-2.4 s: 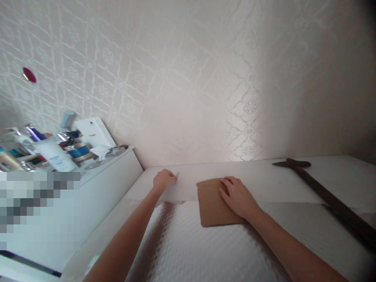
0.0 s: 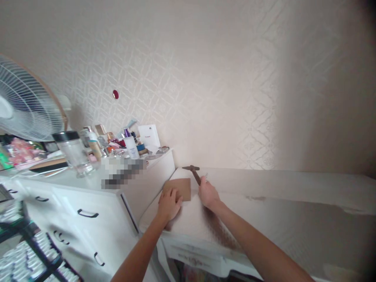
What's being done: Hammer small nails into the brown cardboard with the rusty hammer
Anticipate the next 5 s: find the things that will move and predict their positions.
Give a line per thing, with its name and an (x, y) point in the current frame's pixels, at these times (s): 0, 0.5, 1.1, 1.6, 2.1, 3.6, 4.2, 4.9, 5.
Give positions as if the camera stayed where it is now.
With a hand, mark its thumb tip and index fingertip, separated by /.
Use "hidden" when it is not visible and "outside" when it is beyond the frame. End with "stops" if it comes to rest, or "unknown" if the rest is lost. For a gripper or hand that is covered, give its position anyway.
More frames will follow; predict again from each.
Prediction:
left hand: (181, 197)/(177, 191) (180, 200)/(181, 192) (193, 197)/(188, 189) (189, 189)/(189, 181) (259, 183)/(257, 179) (259, 189)/(256, 182) stops
right hand: (203, 187)/(201, 183) (198, 185)/(196, 182) (227, 187)/(224, 187) (256, 188)/(251, 188) (260, 190)/(254, 182) stops

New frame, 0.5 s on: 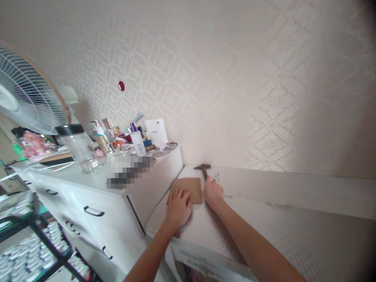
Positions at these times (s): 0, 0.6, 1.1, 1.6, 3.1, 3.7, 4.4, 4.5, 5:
left hand: (190, 201)/(190, 192) (204, 199)/(198, 189) (200, 190)/(199, 181) (283, 188)/(278, 183) (283, 194)/(277, 186) stops
right hand: (209, 185)/(207, 182) (244, 191)/(240, 189) (278, 193)/(271, 192) (283, 196)/(275, 185) stops

